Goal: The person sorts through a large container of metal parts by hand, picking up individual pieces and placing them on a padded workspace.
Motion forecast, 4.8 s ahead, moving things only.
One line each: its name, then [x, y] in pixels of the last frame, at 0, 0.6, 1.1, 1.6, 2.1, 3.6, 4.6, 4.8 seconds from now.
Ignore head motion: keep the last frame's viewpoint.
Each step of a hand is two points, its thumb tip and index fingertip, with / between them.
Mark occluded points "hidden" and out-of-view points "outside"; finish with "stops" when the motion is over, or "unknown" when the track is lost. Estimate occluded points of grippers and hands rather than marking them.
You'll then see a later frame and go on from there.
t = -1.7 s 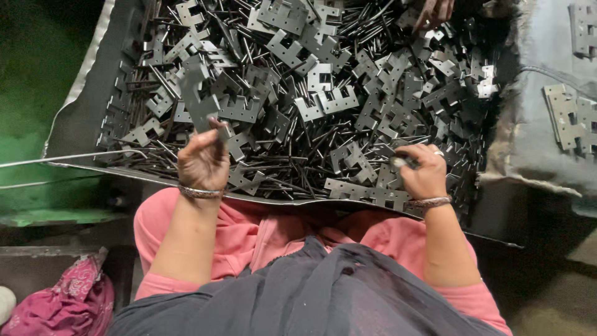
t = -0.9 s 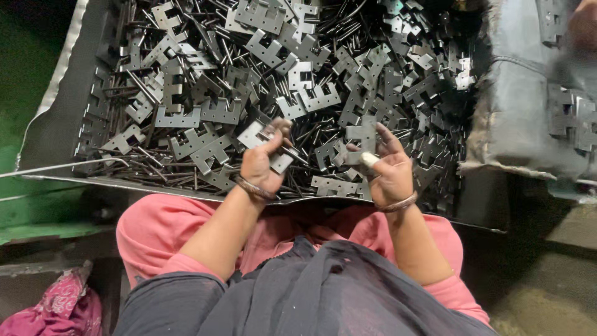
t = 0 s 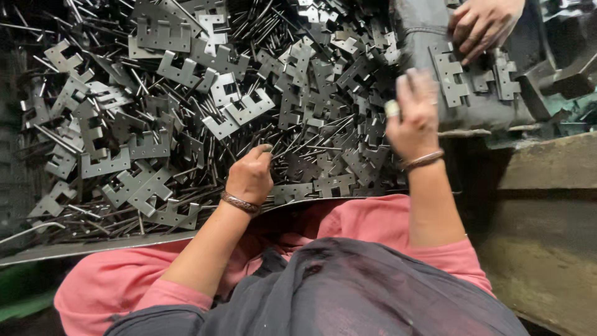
notched steel hinge leaf: hidden [216, 155] [253, 169] [205, 197] [260, 177] [442, 69] hidden hidden
notched steel hinge leaf: hidden hidden [314, 136] [304, 141] [265, 177] [442, 69] hidden hidden
notched steel hinge leaf: hidden hidden hidden hidden hidden [118, 169] [165, 204] [180, 225]
notched steel hinge leaf: [291, 193] [291, 193] [291, 193] [291, 193] hidden [282, 187] [251, 202] [215, 217]
left hand: [265, 161]/[270, 153] [221, 166]/[223, 146] [248, 165]/[247, 160] [213, 180]/[221, 165] [254, 172]/[264, 159] [188, 169]/[178, 159] [212, 171]/[227, 161] [214, 177]/[251, 172]
right hand: [391, 112]/[392, 90] [326, 131]/[321, 127] [312, 144]/[304, 130] [309, 159]/[293, 156] [270, 206]/[252, 178] [312, 178]/[300, 167] [304, 171]/[284, 168] [262, 194]/[225, 187]

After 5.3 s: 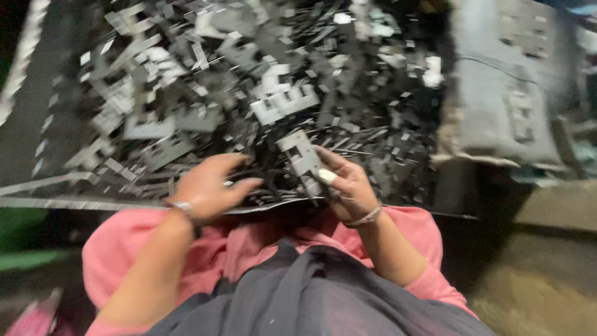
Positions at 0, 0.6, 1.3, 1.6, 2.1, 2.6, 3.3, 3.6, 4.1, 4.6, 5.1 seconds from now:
notched steel hinge leaf: [303, 163] [545, 119] [503, 107] [503, 107] hidden hidden hidden hidden hidden hidden hidden
notched steel hinge leaf: [303, 163] [541, 119] [503, 107] [503, 107] hidden hidden hidden hidden hidden hidden hidden
notched steel hinge leaf: hidden hidden [220, 142] [220, 153] [249, 178] [297, 183] [521, 98] [500, 90] [500, 90] hidden hidden
notched steel hinge leaf: hidden hidden [385, 161] [365, 148] [378, 168] [303, 183] [521, 98] [500, 90] [500, 90] hidden hidden
left hand: [246, 182]/[229, 160] [225, 177]/[211, 160] [227, 152]/[212, 136] [210, 163]/[211, 158] [258, 157]/[263, 150] [278, 169]/[300, 164] [324, 199]/[328, 181] [292, 191]/[295, 176] [268, 173]/[268, 163] [263, 169]/[261, 161] [186, 138]/[120, 119]
right hand: [323, 176]/[314, 150] [490, 107]/[509, 69] [393, 162]/[389, 147] [374, 144]/[377, 131] [382, 164]/[378, 146] [300, 207]/[296, 176] [493, 104]/[512, 69] [396, 133]/[400, 107] [356, 154]/[352, 136] [353, 151]/[350, 139] [352, 155]/[347, 147]

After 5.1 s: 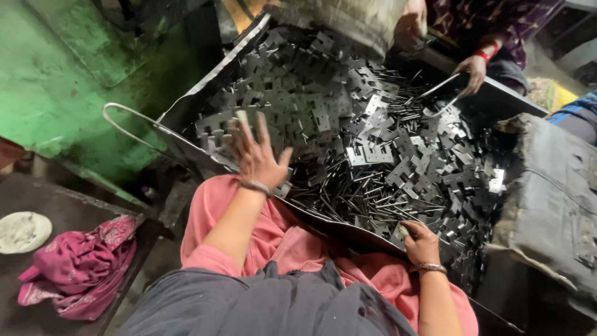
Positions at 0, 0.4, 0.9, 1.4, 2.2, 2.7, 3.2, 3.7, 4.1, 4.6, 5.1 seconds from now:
notched steel hinge leaf: hidden hidden hidden [321, 172] [328, 227] [329, 219] [301, 173] [353, 221] [449, 215] [596, 268] [596, 268]
notched steel hinge leaf: hidden hidden hidden hidden hidden hidden [420, 245] [357, 226] [449, 215] [596, 268] [596, 268]
notched steel hinge leaf: hidden hidden hidden hidden hidden hidden hidden hidden hidden [332, 187] [319, 161]
left hand: [292, 152]/[263, 120] [292, 165]/[254, 129] [278, 173]/[280, 166] [319, 178]/[316, 170] [318, 222]/[316, 223] [321, 216]/[322, 215] [298, 154]/[305, 156] [342, 201]/[359, 208] [341, 225]/[344, 190] [328, 201]/[332, 188] [314, 147]/[314, 141]
right hand: [404, 232]/[402, 223] [401, 234]/[399, 225] [406, 239]/[401, 227] [404, 242]/[402, 232] [381, 257]/[373, 237] [380, 263]/[376, 247] [418, 231]/[419, 222] [365, 244]/[366, 222] [454, 240]/[459, 222] [539, 259]/[541, 253] [414, 233]/[415, 226]

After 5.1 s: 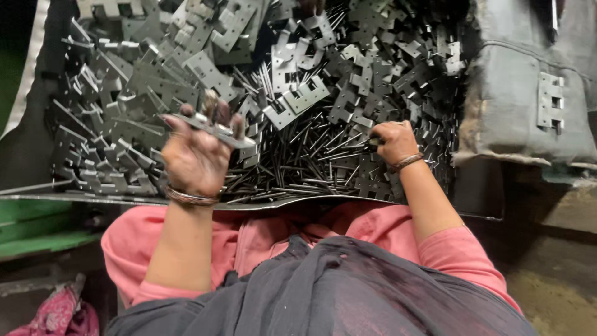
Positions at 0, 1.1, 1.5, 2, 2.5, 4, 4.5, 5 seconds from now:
notched steel hinge leaf: [213, 131] [227, 142] [302, 171] [568, 69] [535, 94] hidden hidden hidden
notched steel hinge leaf: [373, 142] [369, 136] [307, 176] [568, 69] [535, 94] hidden hidden hidden
notched steel hinge leaf: hidden hidden hidden hidden [264, 154] [275, 161] [558, 74] [524, 84]
notched steel hinge leaf: hidden hidden hidden hidden [363, 134] [279, 162] [558, 74] [524, 84]
left hand: [201, 116]/[200, 106] [230, 116]/[237, 108] [287, 142]/[318, 154] [260, 162]/[262, 141] [266, 155]/[264, 146] [294, 150]/[297, 140] [270, 148]/[271, 138] [245, 155]/[235, 133]
right hand: [376, 142]/[374, 134] [370, 136]/[369, 120] [321, 202]/[304, 171] [552, 98]/[578, 64] [356, 140]/[357, 129] [312, 177]/[305, 148] [530, 105]/[558, 70] [381, 162]/[377, 129]

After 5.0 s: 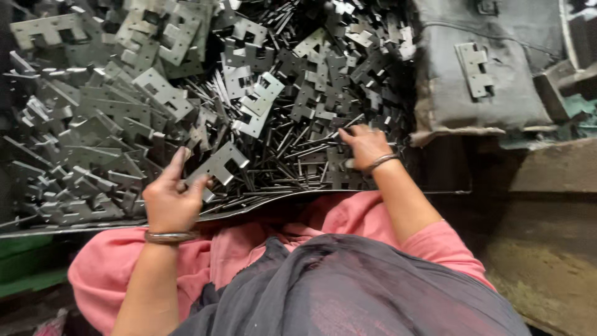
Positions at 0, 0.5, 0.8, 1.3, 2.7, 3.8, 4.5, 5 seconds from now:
notched steel hinge leaf: [217, 168] [177, 147] [215, 160] [209, 168] [269, 165] hidden hidden hidden
notched steel hinge leaf: hidden hidden hidden [318, 138] [274, 166] hidden hidden hidden
notched steel hinge leaf: hidden hidden hidden hidden hidden [121, 167] [206, 131] [224, 128]
notched steel hinge leaf: hidden hidden hidden hidden hidden [293, 156] [303, 157] [313, 150]
left hand: [205, 178]/[191, 158] [191, 166]/[180, 146] [215, 163]/[210, 157] [214, 177]/[208, 170] [274, 163]/[270, 145] [151, 161]/[135, 130] [209, 130]/[211, 130] [228, 117]/[226, 117]
right hand: [350, 162]/[341, 130] [361, 160]/[351, 142] [355, 165]/[348, 149] [313, 144]/[317, 132] [289, 190]/[277, 158] [293, 168]/[304, 145] [307, 154]/[307, 143] [321, 146]/[316, 139]

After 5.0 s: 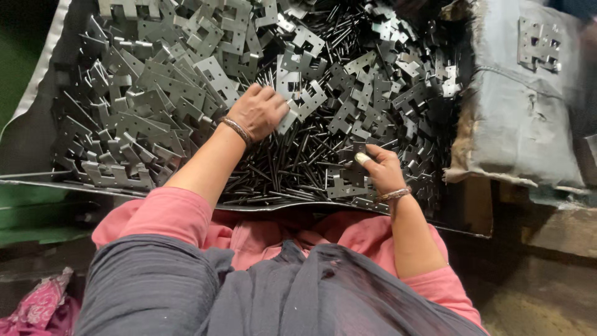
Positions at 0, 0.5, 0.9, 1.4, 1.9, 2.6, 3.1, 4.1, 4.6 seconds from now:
notched steel hinge leaf: [283, 119] [264, 143] [326, 155] [474, 112] [541, 112] [541, 112] [541, 112] hidden hidden
notched steel hinge leaf: [355, 157] [358, 144] [326, 155] [474, 112] [541, 112] [541, 112] [541, 112] hidden hidden
notched steel hinge leaf: hidden hidden hidden hidden [294, 160] [195, 113] [259, 134] [297, 180] [475, 105]
notched steel hinge leaf: hidden hidden hidden hidden hidden [345, 175] [362, 158] [301, 182] [475, 105]
left hand: [280, 111]/[278, 111] [266, 124]/[271, 120] [335, 166]/[333, 146] [260, 125]/[252, 117] [285, 170]/[297, 163] [199, 130]/[180, 82] [245, 154]/[222, 99] [275, 148]/[298, 149] [256, 162]/[244, 144]
right hand: [358, 156]/[354, 149] [359, 159]/[361, 130] [343, 177]/[341, 146] [470, 125]/[486, 103] [417, 151]/[415, 137] [358, 189]/[359, 174] [370, 171]/[365, 149] [313, 178]/[308, 159] [480, 114]/[481, 95]

